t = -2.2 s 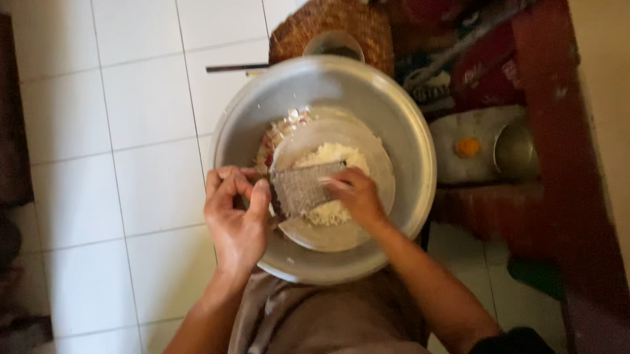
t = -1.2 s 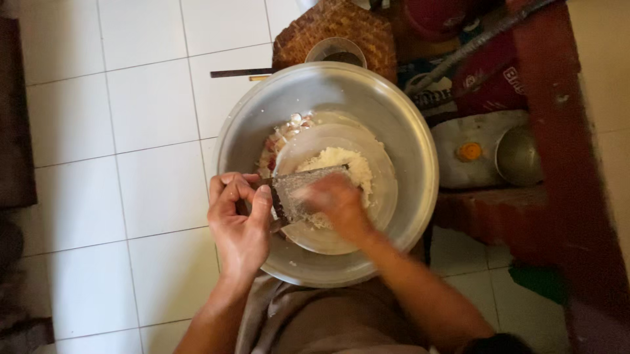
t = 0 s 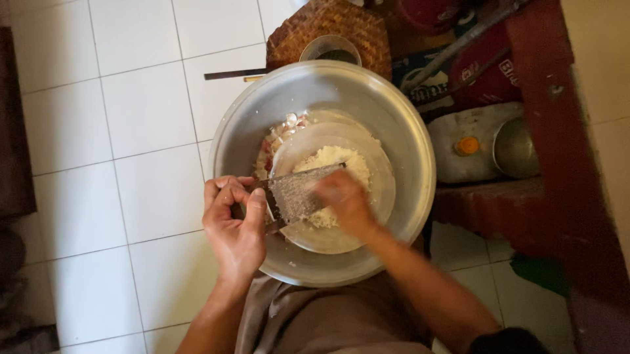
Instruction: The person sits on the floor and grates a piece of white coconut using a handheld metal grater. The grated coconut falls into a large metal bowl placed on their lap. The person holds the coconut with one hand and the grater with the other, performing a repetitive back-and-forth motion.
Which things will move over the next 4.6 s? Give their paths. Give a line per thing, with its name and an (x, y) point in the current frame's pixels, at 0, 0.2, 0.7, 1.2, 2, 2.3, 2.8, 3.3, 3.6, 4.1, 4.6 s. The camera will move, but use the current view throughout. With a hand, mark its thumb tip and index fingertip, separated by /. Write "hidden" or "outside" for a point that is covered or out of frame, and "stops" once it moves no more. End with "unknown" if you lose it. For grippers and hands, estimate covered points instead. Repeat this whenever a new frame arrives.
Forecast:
flat metal hand grater: (297, 194) (294, 195) (301, 198) (305, 197) (307, 194) (304, 194) (305, 192) (302, 191) (308, 191) (303, 194) (303, 177)
white coconut piece: (336, 178) (335, 179) (334, 180) (335, 176) (335, 169) (337, 169) (341, 168) (343, 168) (345, 167) (321, 178) (296, 191)
left hand: (258, 192)/(251, 209) (259, 195)/(252, 210) (261, 196)/(253, 213) (265, 194)/(258, 210) (265, 191)/(255, 205) (266, 192)/(257, 207) (262, 191)/(255, 206) (270, 187)/(262, 199) (268, 191)/(259, 201) (274, 190)/(266, 200) (277, 189)/(267, 198)
right hand: (318, 186)/(323, 184) (311, 205)/(302, 199) (331, 181)/(332, 178) (332, 182)/(334, 180) (333, 178)/(333, 175) (323, 182)/(325, 179) (335, 173)/(337, 173) (320, 186)/(322, 181) (338, 170)/(341, 169) (320, 182)/(323, 178) (315, 198)/(314, 189)

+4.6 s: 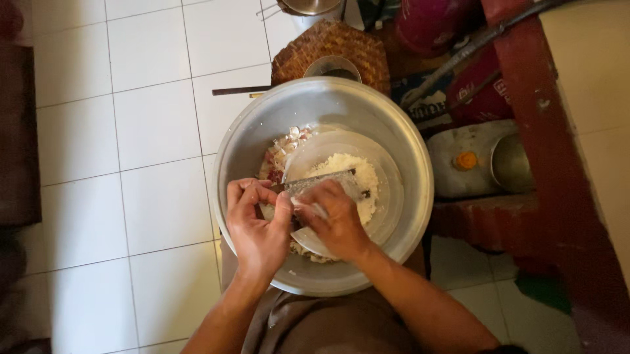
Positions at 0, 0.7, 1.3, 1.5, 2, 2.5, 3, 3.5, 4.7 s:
flat metal hand grater: (308, 186) (310, 202) (311, 203) (308, 204) (313, 187) (309, 201) stops
right hand: (317, 209)/(316, 200) (325, 196)/(326, 193) (327, 197)/(329, 194) (323, 197)/(326, 192) (311, 218)/(309, 213) (324, 195)/(325, 189) (337, 182)/(338, 180) (329, 184)/(332, 184) (326, 182)/(329, 178)

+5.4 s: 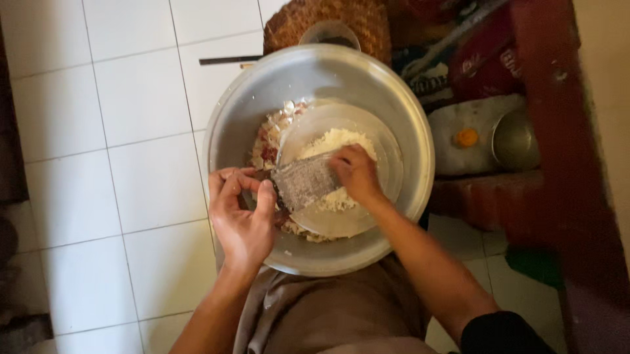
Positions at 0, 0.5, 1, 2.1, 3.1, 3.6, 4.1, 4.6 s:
white coconut piece: hidden (349, 162) (332, 191) (353, 166) (315, 184) hidden hidden hidden
right hand: (329, 158)/(332, 156) (355, 169)/(348, 149) (339, 200)/(333, 181) (341, 169)/(345, 156) (325, 204)/(313, 182) (337, 183)/(331, 169) (341, 177)/(336, 160) (319, 227)/(310, 210)

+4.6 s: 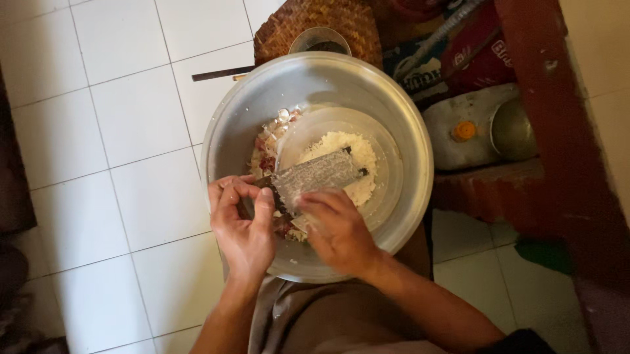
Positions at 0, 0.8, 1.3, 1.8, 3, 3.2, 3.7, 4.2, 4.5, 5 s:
white coconut piece: hidden hidden (343, 189) (350, 178) (346, 173) (347, 174) (350, 176) (353, 177) (352, 175) (351, 171)
right hand: (324, 232)/(314, 215) (317, 230)/(310, 215) (341, 190)/(339, 174) (342, 182)/(337, 166) (341, 176)/(335, 162) (310, 222)/(301, 205) (331, 187)/(327, 173) (343, 177)/(342, 168) (335, 190)/(333, 182) (345, 179)/(343, 164)

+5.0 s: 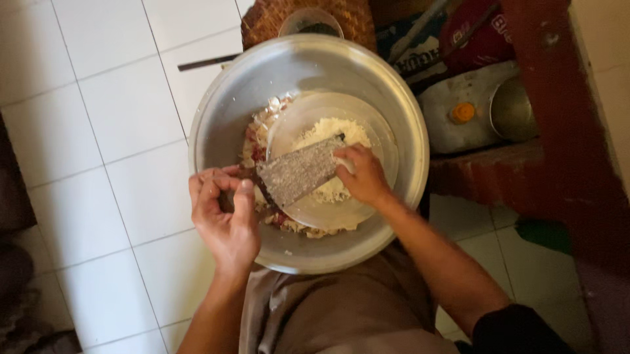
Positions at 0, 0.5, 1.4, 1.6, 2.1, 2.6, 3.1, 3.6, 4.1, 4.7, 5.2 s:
white coconut piece: (344, 162) (351, 164) (332, 183) (341, 176) (344, 163) (314, 212) (338, 183) (342, 171) (311, 222) (350, 165) (321, 173)
right hand: (338, 170)/(335, 155) (342, 162)/(342, 150) (326, 175)/(322, 163) (328, 173)/(319, 162) (329, 163)/(325, 152) (306, 201)/(302, 191) (328, 173)/(322, 160) (330, 166)/(327, 158) (304, 203)/(301, 197) (329, 166)/(327, 158) (306, 180)/(301, 173)

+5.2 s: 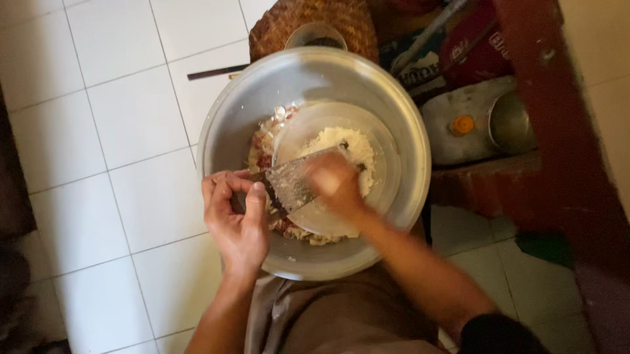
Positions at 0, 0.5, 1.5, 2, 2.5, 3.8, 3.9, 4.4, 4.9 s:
flat metal hand grater: (296, 182) (302, 168) (302, 181) (290, 188) (299, 165) (295, 185) (301, 185) (298, 185) (330, 165)
white coconut piece: (324, 179) (310, 205) (352, 154) (323, 179) (310, 198) (333, 177) (355, 162) (338, 165) (301, 188)
right hand: (309, 186)/(304, 179) (303, 185)/(303, 178) (331, 153)/(331, 146) (313, 174)/(313, 166) (299, 189)/(303, 189) (317, 174)/(320, 169) (333, 157)/(335, 154) (320, 165)/(323, 159) (293, 186)/(296, 182)

